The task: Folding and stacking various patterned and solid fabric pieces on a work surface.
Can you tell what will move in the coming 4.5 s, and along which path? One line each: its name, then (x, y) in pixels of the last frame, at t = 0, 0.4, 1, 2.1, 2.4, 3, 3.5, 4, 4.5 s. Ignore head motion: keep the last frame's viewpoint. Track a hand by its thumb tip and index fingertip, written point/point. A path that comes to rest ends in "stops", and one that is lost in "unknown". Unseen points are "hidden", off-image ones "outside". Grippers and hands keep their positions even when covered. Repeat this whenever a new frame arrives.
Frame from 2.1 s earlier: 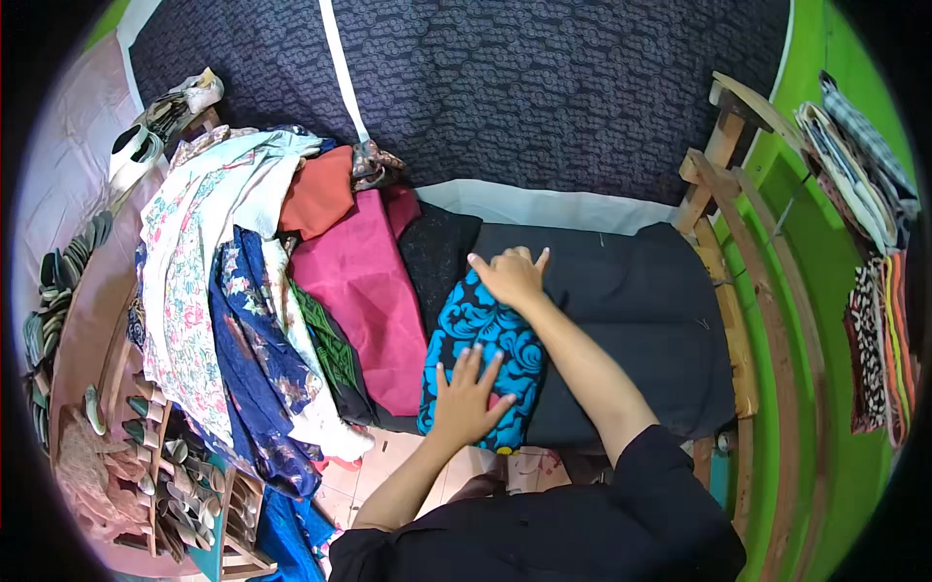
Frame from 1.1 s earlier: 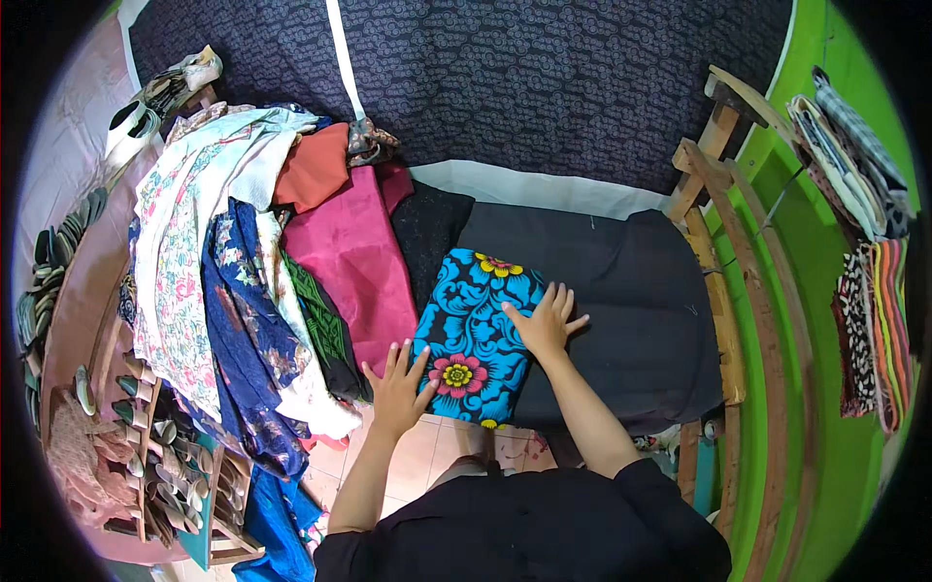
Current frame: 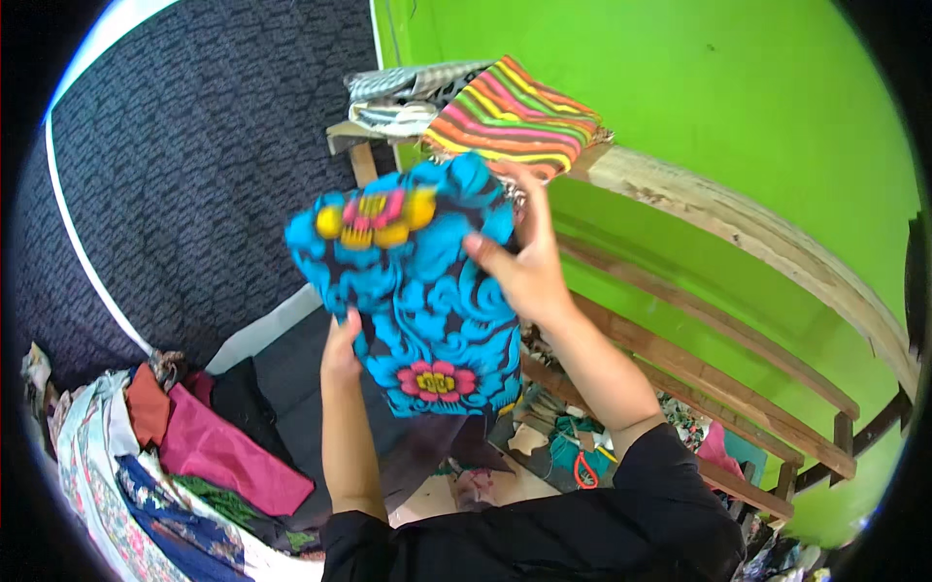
blue and black floral fabric: (415, 284) (519, 94) (500, 92) stops
pastel pink and green floral fabric: (95, 480) (95, 480) (95, 480) (95, 480) (95, 480) hidden (226, 551) (239, 578) outside
left hand: (353, 309)/(362, 277) (343, 185)/(344, 155) (324, 382)/(320, 360) outside outside outside (189, 553)/(145, 551) (175, 524)/(170, 519) (217, 564)/(208, 556)
right hand: (470, 234)/(506, 159) (593, 41)/(643, 44) (453, 50)/(471, 27) (270, 572)/(261, 564) outside (218, 574)/(212, 563) (392, 538)/(384, 536) (475, 520)/(467, 516) (483, 537)/(478, 496)

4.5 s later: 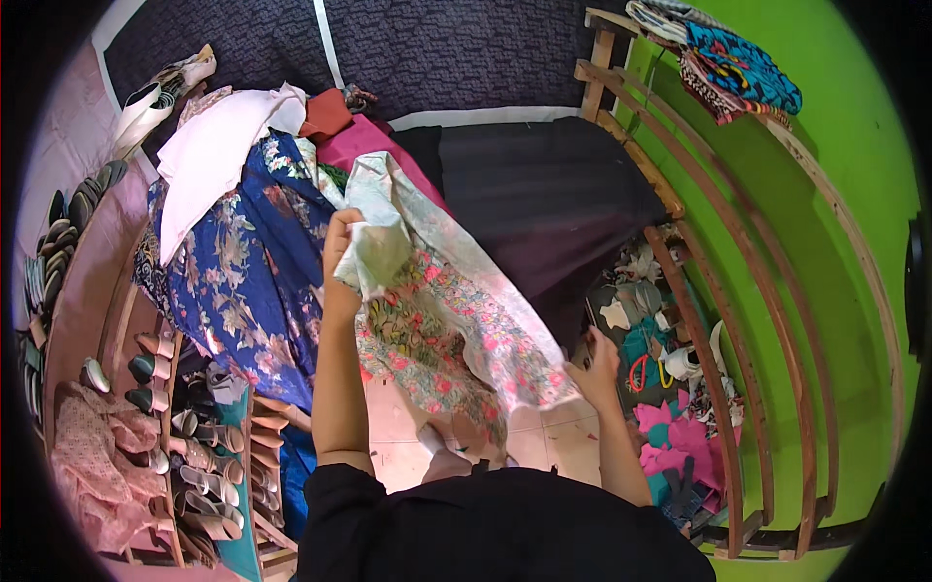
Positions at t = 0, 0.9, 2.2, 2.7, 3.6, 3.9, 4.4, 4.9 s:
pastel pink and green floral fabric: (430, 313) (449, 344) (514, 357) (457, 377) (388, 379) (476, 406) (478, 364) (443, 385)
left hand: (369, 230)/(365, 220) (446, 271)/(450, 247) (467, 313)/(480, 294) (445, 337)/(445, 317) (249, 321)/(235, 288) (498, 390)/(472, 318) (429, 337)/(422, 344) (415, 357)/(411, 364)
right hand: (566, 367)/(594, 328) (526, 361)/(519, 356) (579, 318)/(576, 296) (520, 375)/(526, 326) (541, 327)/(533, 328) (488, 349)/(489, 352) (588, 341)/(588, 330) (543, 393)/(554, 337)

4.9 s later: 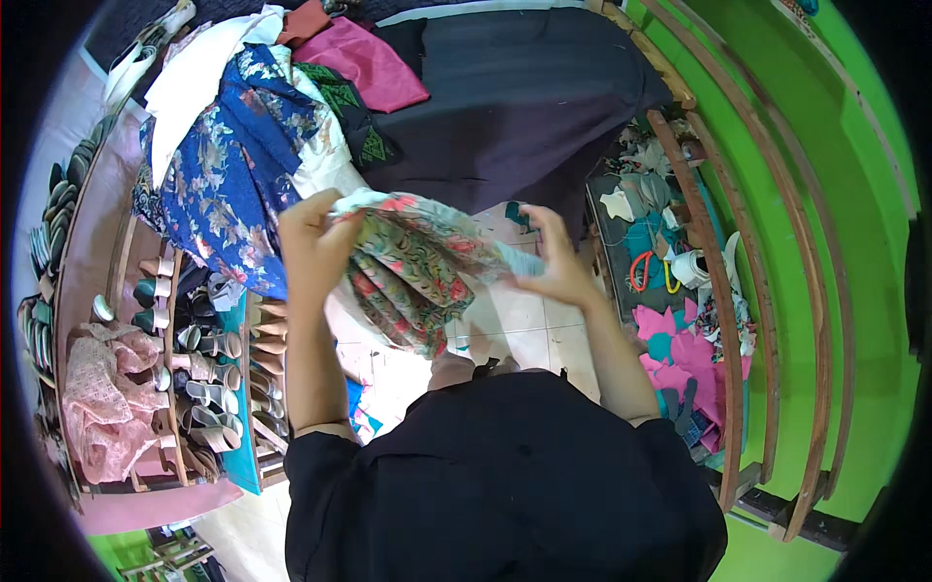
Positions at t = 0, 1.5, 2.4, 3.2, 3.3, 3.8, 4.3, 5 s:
pastel pink and green floral fabric: (415, 262) (477, 278) (494, 275) (449, 307) (465, 317) (470, 318) (486, 313) (493, 321)
left hand: (352, 214)/(348, 222) (419, 324)/(425, 277) (309, 303)/(305, 288) (467, 258)/(467, 252) (500, 261)/(499, 253) (471, 274)/(471, 264) (477, 278)/(477, 264) (478, 249)/(481, 234)
right hand: (515, 272)/(529, 208) (465, 290)/(448, 235) (607, 219)/(593, 206) (570, 217)/(575, 198) (531, 230)/(547, 197) (509, 267)/(526, 205) (503, 237)/(491, 231) (492, 259)/(490, 243)

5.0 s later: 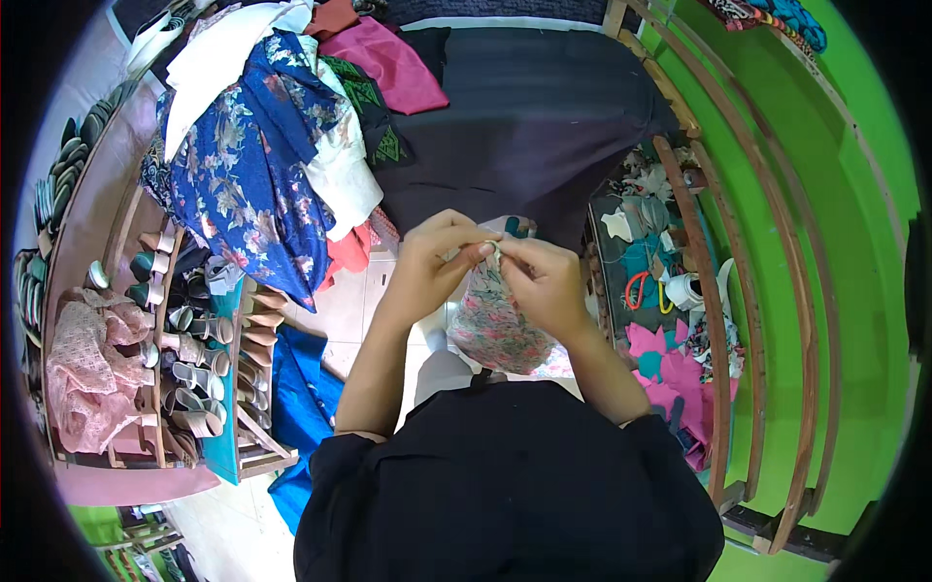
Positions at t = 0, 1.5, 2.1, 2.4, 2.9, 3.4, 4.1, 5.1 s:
pastel pink and green floral fabric: (498, 320) (296, 244) (325, 220) (392, 194) (443, 208) (463, 106) (481, 66) (480, 143)
left hand: (488, 250)/(492, 236) (108, 95)/(118, 90) (139, 102)/(147, 102) (188, 173)/(194, 178) (213, 194)/(221, 200) (239, 45)/(252, 43) outside (301, 216)/(306, 215)
right hand: (500, 261)/(499, 245) (446, 333)/(460, 271) (488, 238)/(488, 237) (603, 137)/(605, 136) (634, 137)/(640, 134) (688, 20)/(673, 12) (748, 66)/(749, 53) (650, 232)/(651, 222)

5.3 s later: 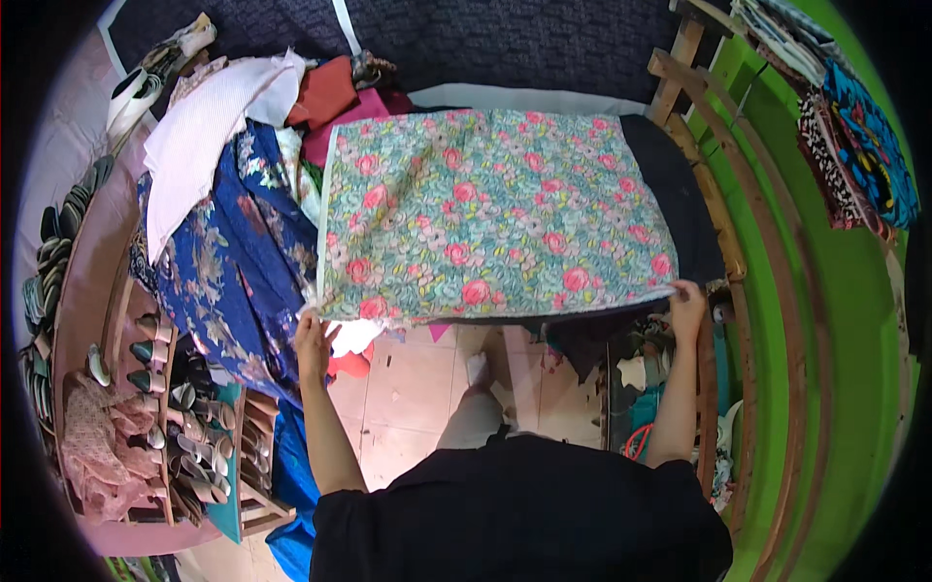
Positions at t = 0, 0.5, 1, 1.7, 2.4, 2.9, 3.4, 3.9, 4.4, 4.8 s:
pastel pink and green floral fabric: (488, 218) (489, 214) (489, 214) (488, 215) (483, 205) (488, 182) outside (504, 95) (506, 152) (505, 145)
left hand: (315, 317)/(319, 312) (319, 327)/(316, 319) (381, 148)/(368, 117) (373, 136)/(358, 143) (365, 154)/(354, 155) (356, 117)/(352, 120) outside (359, 114)/(373, 103) (347, 171)/(360, 158) (322, 194)/(332, 178)
right hand: (673, 294)/(675, 285) (671, 313)/(671, 302) (596, 171)/(594, 150) (638, 152)/(641, 150) (587, 149)/(585, 126) (615, 116)/(617, 113) outside (665, 132)/(654, 118) (662, 181)/(652, 167) (697, 193)/(684, 172)

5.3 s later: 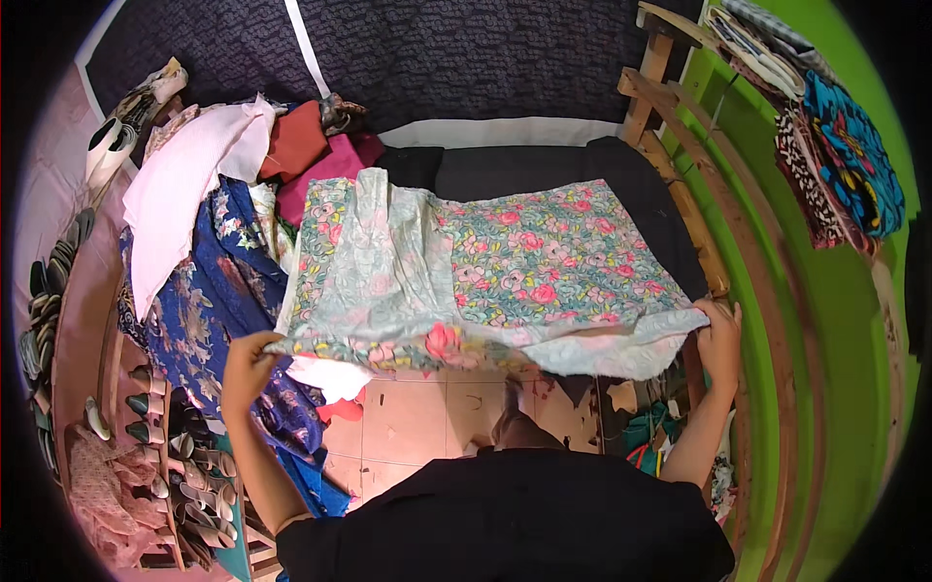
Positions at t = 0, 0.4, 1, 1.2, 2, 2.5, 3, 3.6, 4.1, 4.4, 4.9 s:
pastel pink and green floral fabric: (481, 279) (476, 230) (478, 239) (480, 219) (481, 250) (478, 248) (479, 246) (485, 233) (495, 217) stops
left hand: (281, 359)/(283, 345) (269, 257)/(271, 260) (300, 214)/(300, 219) (293, 202)/(293, 206) (465, 222)/(454, 202) (458, 208)/(432, 209) (452, 209)/(432, 206) (384, 200)/(364, 197) (437, 203)/(428, 182) (369, 230)/(349, 210) (522, 277)/(516, 246)
right hand: (713, 327)/(700, 308) (691, 228)/(682, 214) (633, 211)/(636, 192) (635, 195)/(637, 181) (528, 213)/(524, 190) (536, 203)/(543, 204) (540, 219)/(556, 207) (601, 200)/(611, 201) (550, 216)/(545, 185) (587, 243)/(588, 215) (622, 259)/(643, 239)

